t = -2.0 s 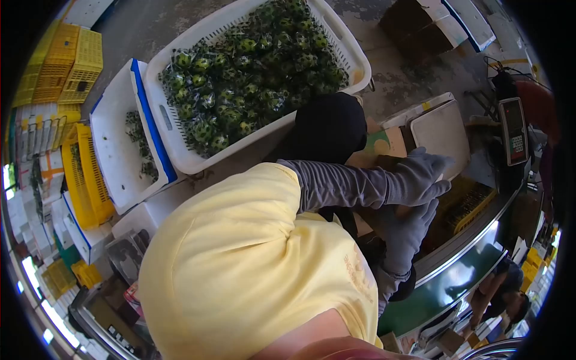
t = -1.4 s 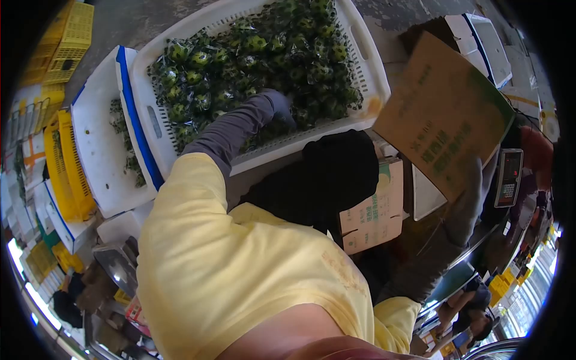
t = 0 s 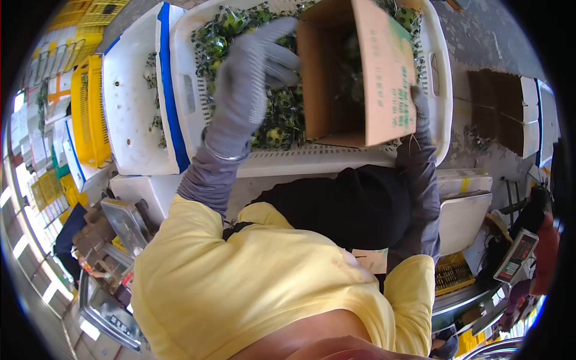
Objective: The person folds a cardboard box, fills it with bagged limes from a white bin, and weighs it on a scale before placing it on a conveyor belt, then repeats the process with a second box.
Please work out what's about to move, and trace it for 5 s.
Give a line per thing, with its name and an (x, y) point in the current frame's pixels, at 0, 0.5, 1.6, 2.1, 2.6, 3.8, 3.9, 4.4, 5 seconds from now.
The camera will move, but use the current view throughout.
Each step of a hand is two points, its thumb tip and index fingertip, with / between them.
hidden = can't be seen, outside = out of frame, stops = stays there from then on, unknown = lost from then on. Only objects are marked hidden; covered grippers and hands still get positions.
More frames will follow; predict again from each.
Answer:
brown cardboard box with green print: (356, 76) (474, 221) (416, 249) (410, 238) (452, 267) (456, 236) (456, 235) (458, 250) (454, 251)
handful of bagged limes: (351, 76) (465, 230) (405, 256) (400, 259) hidden hidden hidden hidden hidden
handful of bagged limes: hidden hidden (250, 140) (437, 333) (457, 286) hidden hidden hidden hidden
left hand: (255, 45)/(288, 31) (296, 93)/(277, 67) (277, 150)/(269, 138) (420, 337)/(455, 324) (456, 305)/(472, 285) (445, 217)/(448, 207) (442, 211)/(445, 203) (455, 162)/(457, 154) (477, 168)/(484, 160)
right hand: (417, 95)/(396, 82) (460, 219)/(458, 189) (403, 267)/(409, 245) (403, 281)/(409, 263) (426, 284)/(435, 265) (463, 265)/(472, 266) (464, 266)/(472, 267) (464, 272)/(469, 270) (459, 293)/(465, 291)

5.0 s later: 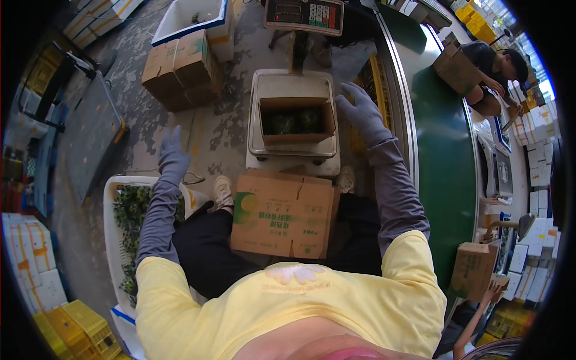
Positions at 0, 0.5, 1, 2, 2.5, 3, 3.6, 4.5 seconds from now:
bagged lime: hidden (304, 119) (246, 142) (181, 339) hidden hidden hidden hidden
small bagged lime: hidden hidden hidden hidden hidden (149, 338) (229, 246) hidden
left hand: (187, 141)/(182, 134) (239, 129)/(235, 107) (257, 162)/(237, 113) (189, 339)/(183, 340) (192, 325)/(186, 323) (153, 336)/(150, 335) (208, 277)/(200, 218) (238, 167)/(236, 149)
right hand: (337, 98)/(344, 83) (303, 127)/(306, 117) (263, 128)/(250, 119) (315, 133)/(306, 130) (304, 142)/(302, 139) (324, 167)/(321, 172) (233, 252)/(226, 217) (309, 192)/(311, 169)

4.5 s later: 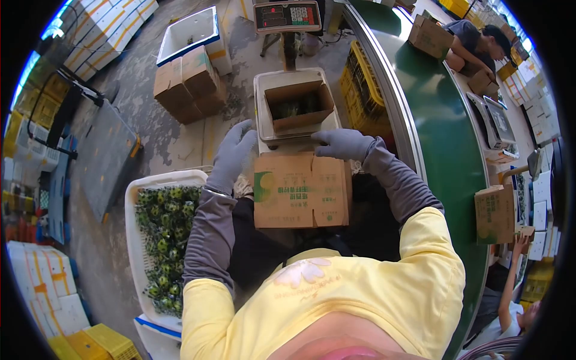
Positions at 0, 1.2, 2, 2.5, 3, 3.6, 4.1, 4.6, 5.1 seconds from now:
brown cardboard box with green print: (299, 105) (302, 100) (462, 145) (460, 153) stops
brown cardboard box with green print: (301, 191) (301, 191) (301, 191) (304, 187) (302, 187) (322, 170) (308, 186) (321, 182) (304, 187)
left hand: (254, 132)/(250, 123) (280, 96)/(279, 95) (454, 133)/(435, 123) (275, 191)/(250, 185) (280, 183)/(283, 182) (284, 178)/(272, 166) (288, 176)/(275, 163) (301, 165)/(267, 143) (283, 177)/(279, 175)
right hand: (319, 150)/(317, 135) (314, 92)/(313, 96) (342, 117)/(332, 120) (318, 174)/(336, 154) (324, 167)/(340, 154) (342, 150)/(336, 141) (310, 192)/(303, 172) (328, 175)/(322, 163) (294, 143)/(294, 134)

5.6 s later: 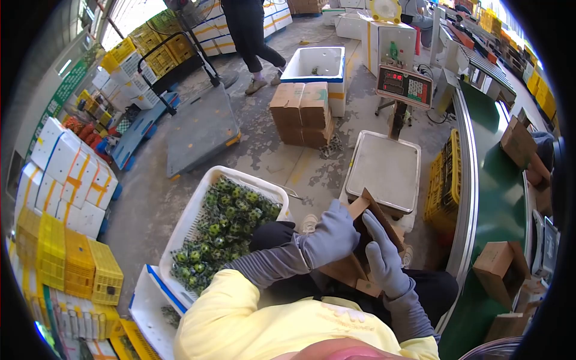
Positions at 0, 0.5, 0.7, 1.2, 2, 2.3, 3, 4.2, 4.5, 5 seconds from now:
brown cardboard box with green print: (360, 241) (365, 238) (366, 245) (327, 239) (252, 179) (252, 182) (242, 197) (238, 190) (291, 173) (283, 179)
handful of bagged limes: hidden hidden hidden hidden hidden hidden (223, 219) (208, 204) (301, 188) (291, 192)
left hand: (354, 233)/(345, 227) (365, 217)/(365, 200) (368, 211)/(364, 192) (363, 201)/(345, 181) (222, 193)/(206, 184) (232, 182)/(226, 183) (229, 226)/(222, 217) (197, 197)/(202, 197) (229, 220)/(216, 205) (231, 218)/(223, 204)
right hand: (367, 245)/(368, 219) (373, 218)/(361, 210) (375, 230)/(377, 212) (353, 244)/(368, 216) (262, 176)/(273, 148) (263, 175)/(268, 161) (250, 188)/(256, 172) (258, 185)/(255, 183) (310, 187)/(308, 180) (293, 202)/(301, 183)

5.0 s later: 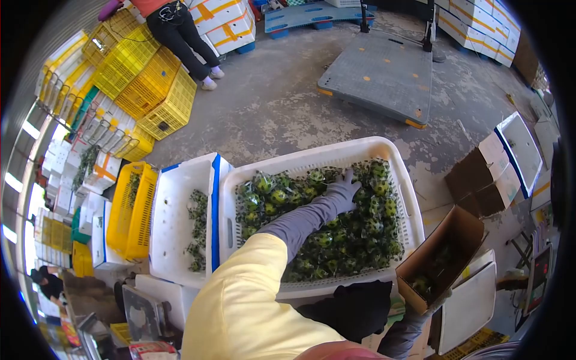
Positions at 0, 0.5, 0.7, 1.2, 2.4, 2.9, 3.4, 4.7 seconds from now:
brown cardboard box with green print: (441, 259) (439, 272) (437, 273) (438, 279) (429, 300) (444, 314) (477, 316) (473, 319)
handful of bagged limes: (430, 273) (428, 288) (426, 290) (429, 295) (421, 322) hidden hidden hidden
handful of bagged limes: hidden (342, 193) (341, 194) (338, 206) (420, 244) (443, 330) hidden hidden
left hand: (352, 206)/(358, 183) (349, 210)/(348, 184) (346, 212)/(344, 187) (338, 198)/(342, 200) (416, 258)/(421, 238) (447, 355)/(462, 322) (486, 302)/(503, 291) (360, 231)/(362, 206)
right hand: (422, 286)/(443, 275) (444, 304)/(441, 283) (443, 308)/(441, 286) (433, 321)/(444, 302) (438, 338)/(434, 318) (439, 350)/(443, 332) (454, 325)/(452, 314) (439, 346)/(435, 335)

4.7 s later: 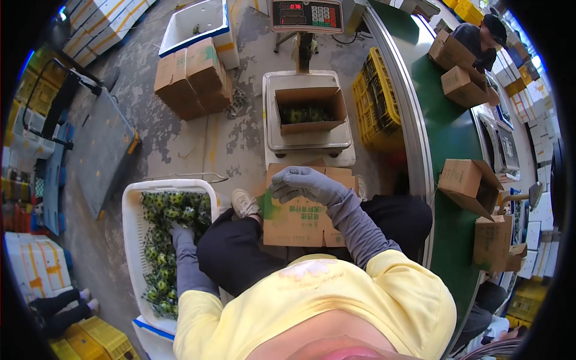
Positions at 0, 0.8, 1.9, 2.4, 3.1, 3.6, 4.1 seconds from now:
brown cardboard box with green print: (310, 110) (310, 110) (306, 110) (308, 114) (355, 93) (459, 134) (459, 134)
bagged lime: (180, 225) (334, 109) hidden hidden hidden hidden hidden
left hand: (193, 227)/(174, 221) (327, 118)/(315, 92) (287, 113)/(272, 93) (285, 111)/(275, 100) (335, 108)/(334, 97) (444, 127)/(422, 113) (277, 202)/(264, 198)
right hand: (288, 175)/(276, 179) (327, 169)/(312, 167) (325, 114)/(325, 112) (332, 108)/(334, 104) (371, 126)/(356, 123) (366, 152)/(357, 149) (331, 197)/(353, 182)

